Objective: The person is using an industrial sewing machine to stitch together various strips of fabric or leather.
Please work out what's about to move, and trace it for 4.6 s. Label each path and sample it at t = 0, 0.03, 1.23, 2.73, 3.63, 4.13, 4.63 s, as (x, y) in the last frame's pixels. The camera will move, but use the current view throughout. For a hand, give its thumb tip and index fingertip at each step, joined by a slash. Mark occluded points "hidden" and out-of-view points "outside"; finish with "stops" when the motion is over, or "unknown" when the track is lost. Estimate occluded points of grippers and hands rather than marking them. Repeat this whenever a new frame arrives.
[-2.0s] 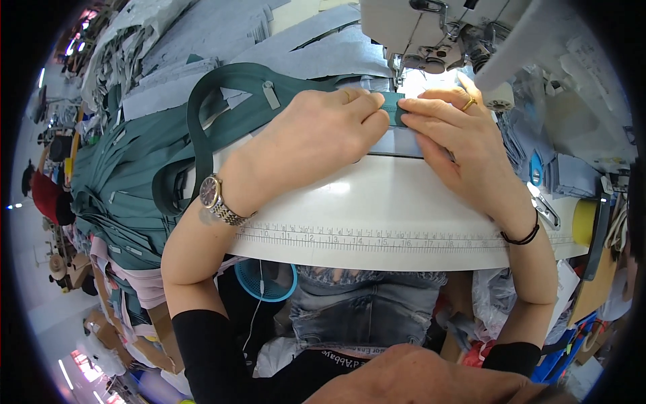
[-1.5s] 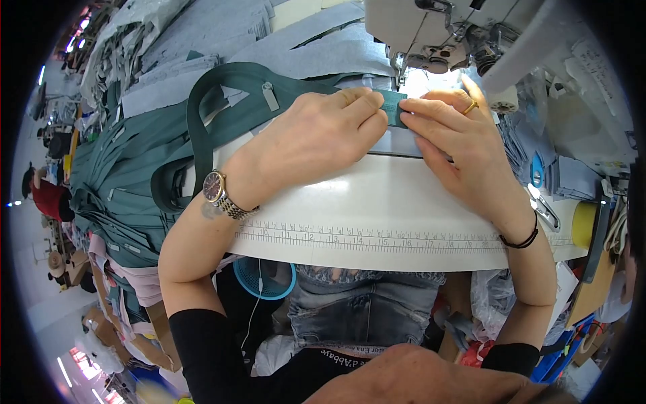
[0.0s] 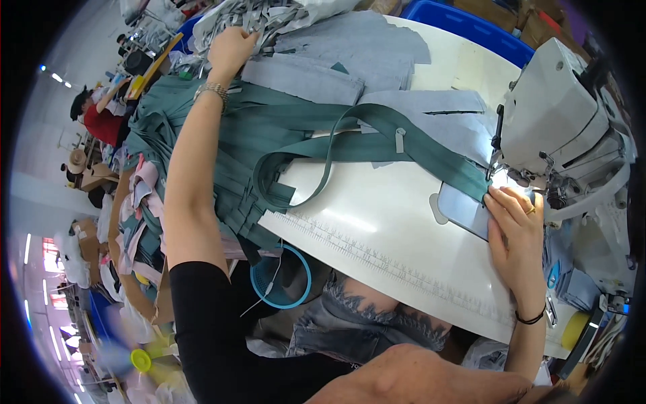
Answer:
narrow grey ribbon: hidden hidden (246, 78) (474, 214) (469, 198) stops
left hand: (261, 34)/(249, 41) (262, 37)/(248, 43) (255, 57)/(241, 61) (449, 196)/(462, 194) (454, 190)/(465, 190) (455, 187)/(467, 188) (461, 192)/(465, 187)
right hand: (496, 219)/(491, 197) (496, 220)/(491, 197) (492, 213)/(488, 191) (482, 213)/(482, 192) (478, 213)/(484, 198) (480, 207)/(483, 195) (479, 207)/(483, 195)

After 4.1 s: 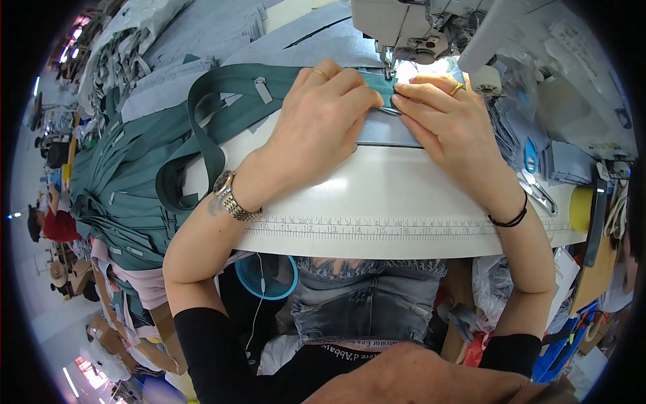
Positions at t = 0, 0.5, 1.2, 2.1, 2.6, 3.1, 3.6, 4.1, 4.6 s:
long green zipper tape: (261, 90) (260, 90) (260, 91) (195, 111) (263, 112) (221, 118) (256, 117) stops
narrow grey ribbon: (386, 111) (384, 108) (389, 91) (324, 82) (316, 88) (368, 86) hidden hidden hidden
grey-backed green fabric piece: hidden hidden hidden (320, 52) (305, 58) (352, 131) (378, 95) (392, 88) (395, 85)
left hand: (360, 108)/(373, 102) (368, 109)/(370, 101) (355, 101)/(374, 83) (296, 83)/(276, 78) (255, 80)/(249, 65) (325, 112)/(366, 103) (350, 112)/(369, 94) (359, 104)/(383, 84) (363, 102)/(379, 85)

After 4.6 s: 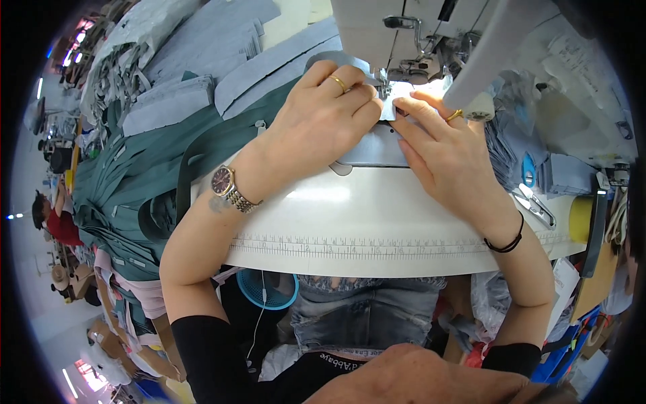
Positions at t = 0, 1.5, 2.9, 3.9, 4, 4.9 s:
long green zipper tape: (255, 130) (256, 111) (260, 135) (249, 131) (250, 125) (222, 144)
narrow grey ribbon: hidden hidden (339, 234) (342, 178) (341, 171) (359, 113)
grey-backed green fabric piece: (392, 101) (392, 89) (386, 175) (384, 146) (382, 143) (399, 107)
left hand: (359, 119)/(375, 102) (350, 87)/(364, 73) (360, 140)/(375, 128) (359, 106)/(374, 96) (352, 98)/(376, 86) (338, 108)/(335, 84)
right hand: (406, 139)/(399, 121) (409, 139)/(395, 116) (412, 138)/(399, 125) (421, 114)/(412, 107) (423, 114)/(413, 104) (403, 125)/(397, 92)

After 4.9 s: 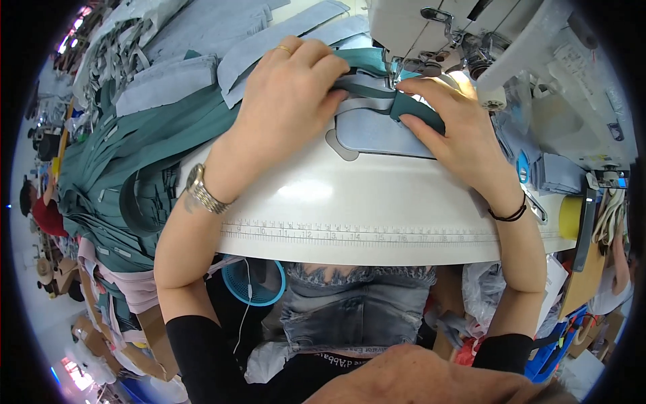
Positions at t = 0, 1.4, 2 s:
long green zipper tape: (222, 126) (274, 95) (270, 93)
narrow grey ribbon: (363, 104) (261, 117) (263, 109)
left hand: (342, 98)/(341, 74) (367, 124)/(378, 112) (370, 112)/(375, 105)
right hand: (405, 118)/(402, 86) (406, 124)/(400, 112) (416, 115)/(406, 100)

